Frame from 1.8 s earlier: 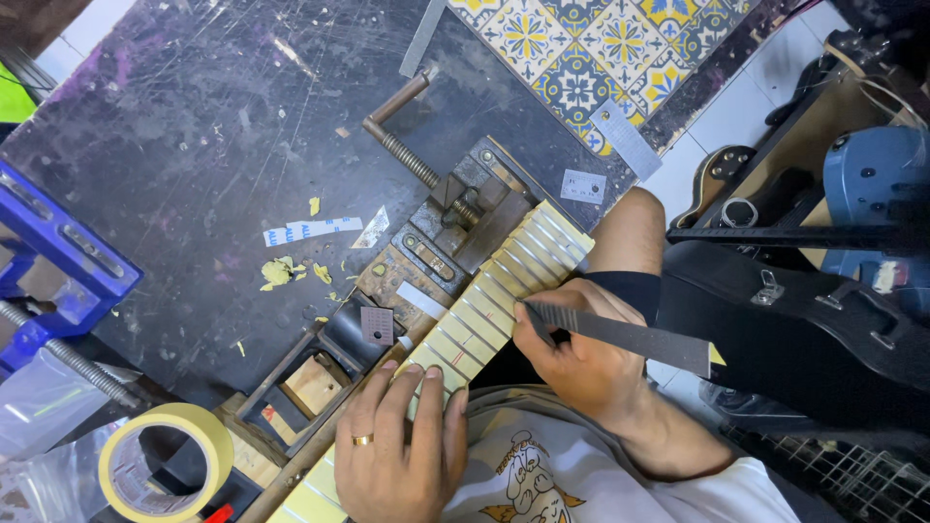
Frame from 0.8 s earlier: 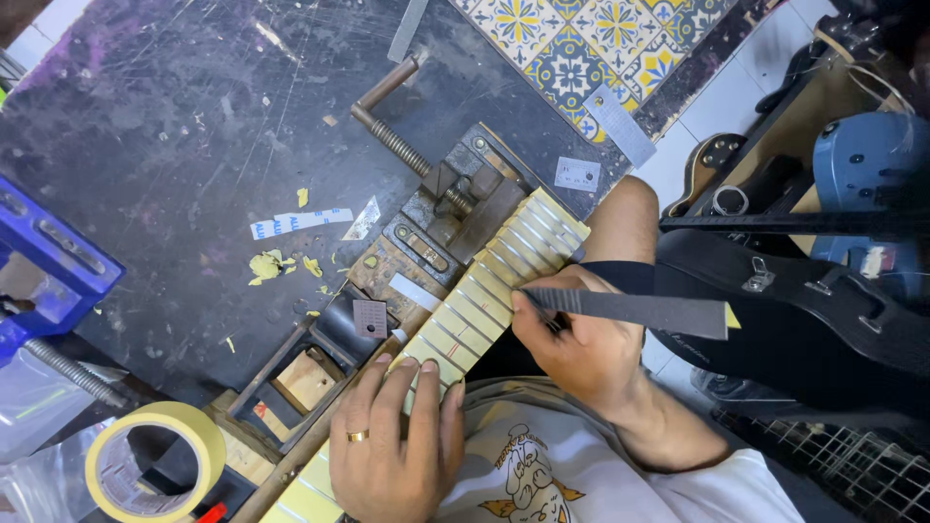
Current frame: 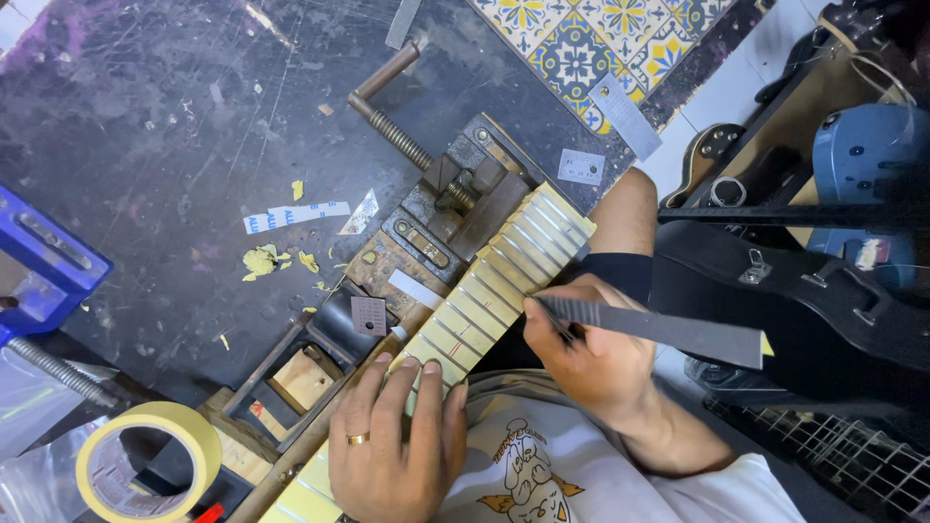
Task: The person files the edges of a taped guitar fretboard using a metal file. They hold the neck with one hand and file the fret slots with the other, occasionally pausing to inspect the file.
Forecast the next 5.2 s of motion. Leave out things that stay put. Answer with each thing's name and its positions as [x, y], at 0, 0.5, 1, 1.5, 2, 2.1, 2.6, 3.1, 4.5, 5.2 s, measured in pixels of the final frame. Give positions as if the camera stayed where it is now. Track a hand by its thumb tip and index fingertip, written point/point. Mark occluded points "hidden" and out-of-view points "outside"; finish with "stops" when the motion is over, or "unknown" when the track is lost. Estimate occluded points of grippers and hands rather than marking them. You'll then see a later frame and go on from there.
gray metal file with sandpaper strip: [650, 325] [655, 317] [552, 279] [567, 332] [613, 320] [579, 303] [572, 313] [647, 370] [564, 341] [699, 296]
left hand: [463, 390]/[436, 370] [464, 388]/[435, 371] [462, 388]/[434, 369] [462, 387]/[435, 367] [461, 383]/[433, 364] [461, 381]/[434, 362] [468, 372]/[424, 348] stops
right hand: [530, 302]/[545, 301] [527, 299]/[542, 303] [486, 262]/[495, 267] [519, 272]/[497, 277] [506, 282]/[522, 279] [492, 267]/[501, 270] [503, 270]/[503, 268] [540, 309]/[545, 294] [531, 288]/[515, 283] [560, 301]/[577, 302]

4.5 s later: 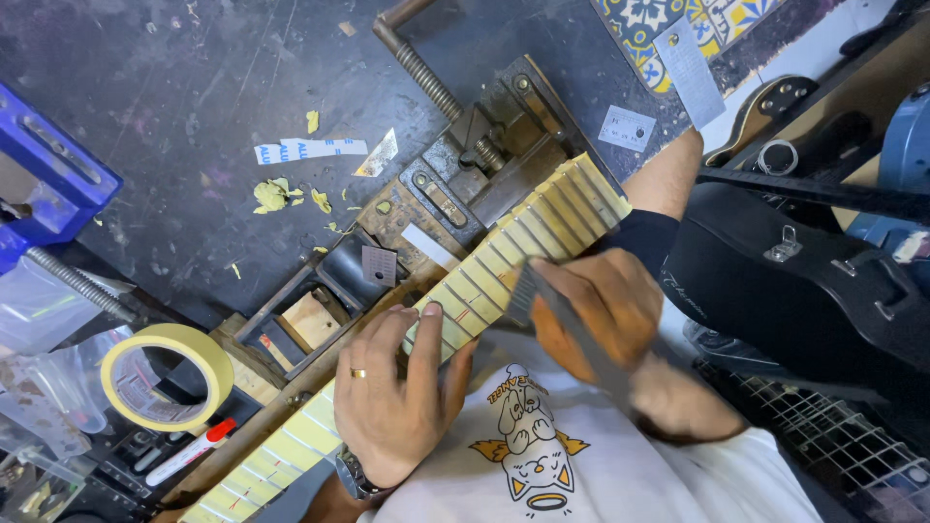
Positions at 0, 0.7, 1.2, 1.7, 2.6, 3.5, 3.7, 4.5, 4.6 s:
gray metal file with sandpaper strip: [577, 331] [730, 308] [693, 335] [658, 371] [687, 328] [591, 276] [649, 311] [651, 344] [592, 297]
right hand: [553, 271]/[537, 264] [580, 287]/[598, 290] [567, 275]/[575, 271] [557, 292]/[566, 280] [553, 286]/[571, 283] [520, 232]/[522, 243] [532, 261]/[545, 267] [547, 275]/[554, 276] [516, 240]/[526, 245]

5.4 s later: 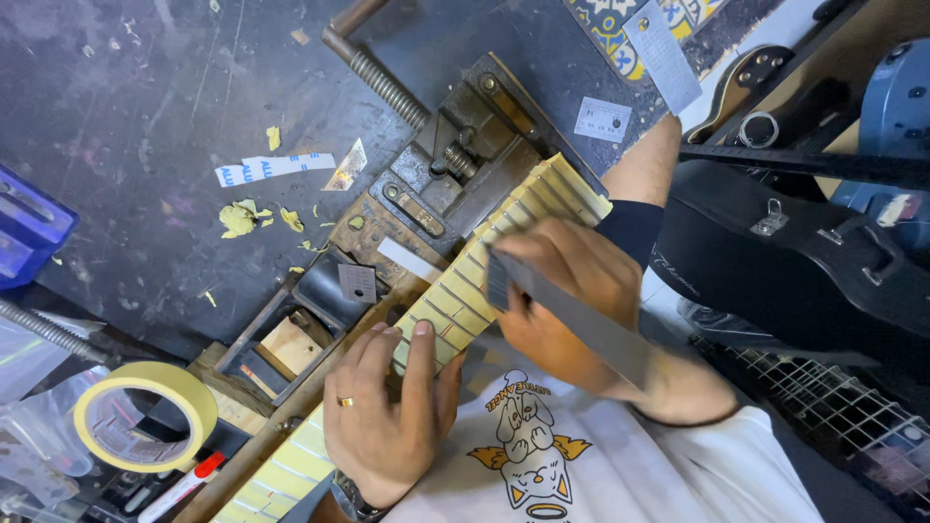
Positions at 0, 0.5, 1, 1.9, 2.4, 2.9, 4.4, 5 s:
gray metal file with sandpaper strip: [570, 312] [560, 275] [609, 346] [681, 331] [577, 361] [485, 342] [657, 307] [598, 321]
right hand: [511, 249]/[499, 250] [493, 238]/[494, 241] [525, 267]/[527, 276] [551, 300]/[561, 285] [527, 279]/[526, 273] [498, 261]/[485, 250] [521, 294]/[550, 300] [493, 248]/[517, 278]

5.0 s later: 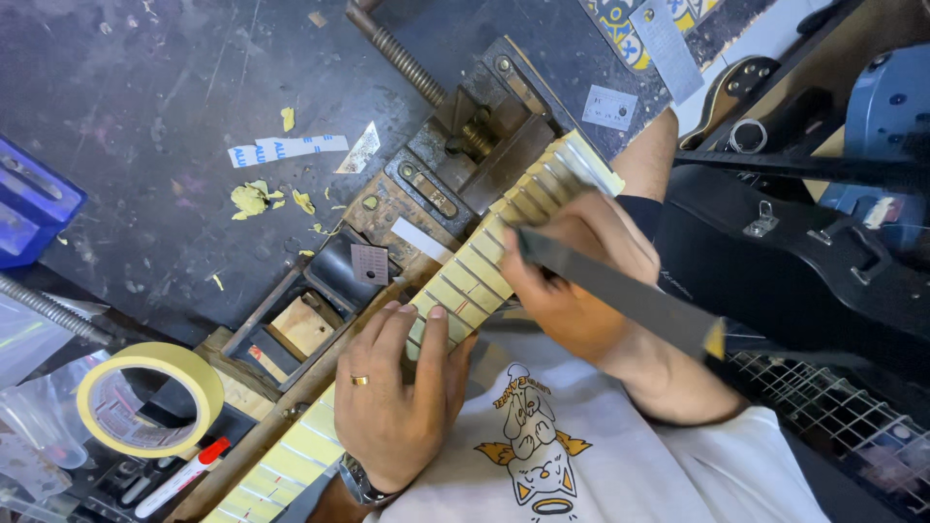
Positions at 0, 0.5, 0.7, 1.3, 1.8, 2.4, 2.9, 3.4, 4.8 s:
gray metal file with sandpaper strip: [616, 291] [664, 334] [586, 261] [718, 340] [706, 361] [597, 375] [609, 353] [697, 356] [671, 318]
left hand: [472, 337]/[440, 314] [475, 338]/[442, 316] [470, 339]/[440, 315] [475, 338]/[441, 317] [484, 342]/[438, 316] [483, 338]/[434, 311] [482, 333]/[433, 306] [491, 350]/[451, 324] [539, 358]/[558, 313]
right hand: [513, 221]/[536, 251] [547, 255]/[558, 273] [512, 210]/[525, 236] [603, 307]/[617, 318] [599, 291]/[603, 287] [557, 277]/[552, 274] [564, 262]/[551, 268] [589, 322]/[601, 314] [611, 334]/[581, 347]

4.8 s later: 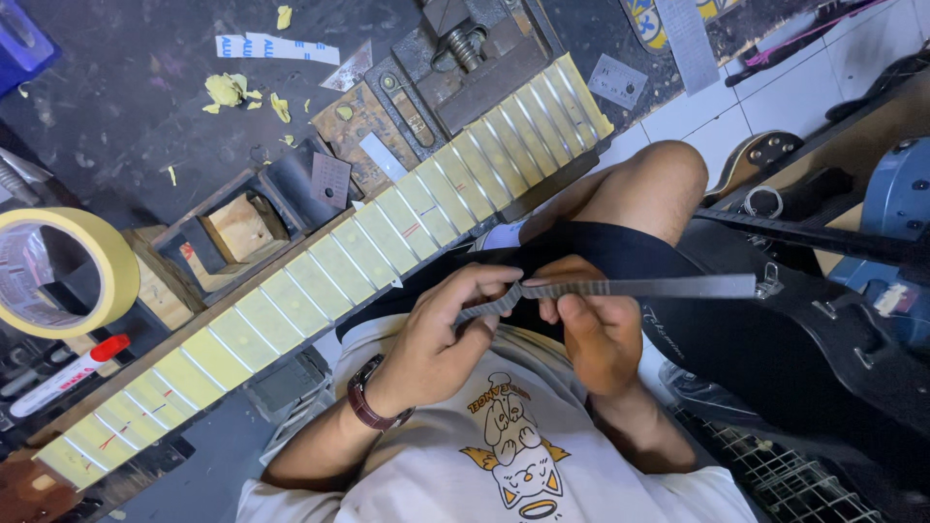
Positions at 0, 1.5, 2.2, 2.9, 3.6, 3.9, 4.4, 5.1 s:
gray metal file with sandpaper strip: [636, 288] [633, 319] [586, 372] [541, 354] [659, 326] [537, 269] [659, 272] [607, 313]
left hand: [485, 313]/[514, 265] [502, 324]/[519, 321] [494, 321]/[505, 320] [496, 332]/[514, 285] [485, 359]/[517, 337] [505, 444]/[548, 435] [499, 400]/[503, 381] [505, 358]/[500, 356]
right hand: [567, 295]/[534, 311] [529, 345]/[540, 325] [510, 329]/[512, 336] [500, 328]/[517, 289] [553, 326]/[540, 309] [485, 326]/[474, 328] [575, 298]/[558, 289] [537, 372]/[520, 318]

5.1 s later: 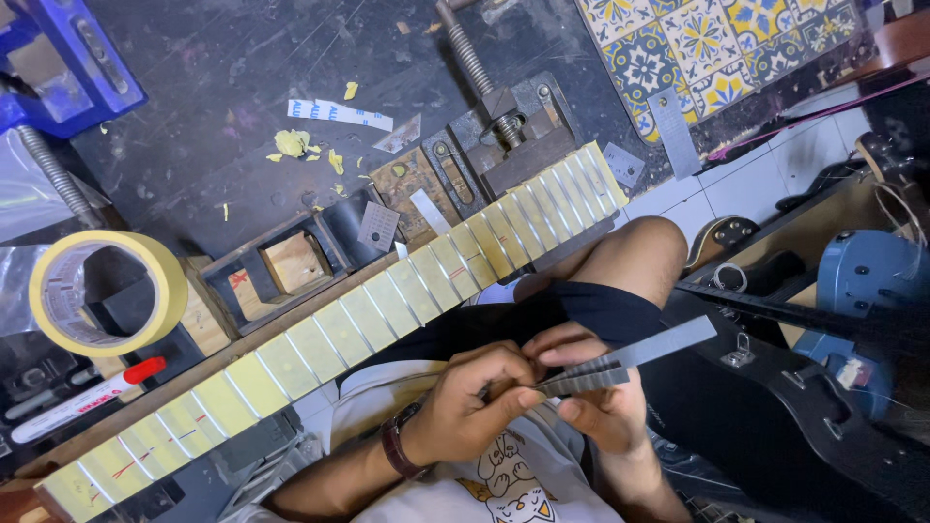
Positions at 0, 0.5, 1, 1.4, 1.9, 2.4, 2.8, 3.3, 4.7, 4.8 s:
gray metal file with sandpaper strip: [628, 356] [619, 412] [612, 407] [608, 367] [637, 383] [630, 381] [627, 410] [609, 378] [668, 291] [667, 289]
left hand: [537, 394]/[528, 394] [520, 402]/[520, 408] [522, 401]/[521, 408] [532, 424]/[530, 425] [518, 390]/[522, 398] [521, 397]/[516, 396] [514, 388]/[512, 389] [494, 382]/[500, 371] [415, 321]/[406, 296] [422, 309]/[416, 288]
right hand: [567, 408]/[547, 360] [566, 428]/[544, 397] [576, 409]/[580, 405] [570, 403]/[563, 378] [557, 389]/[550, 381] [541, 385]/[536, 384] [553, 406]/[525, 390] [507, 394]/[512, 377] [540, 271]/[551, 279] [541, 266]/[549, 282]

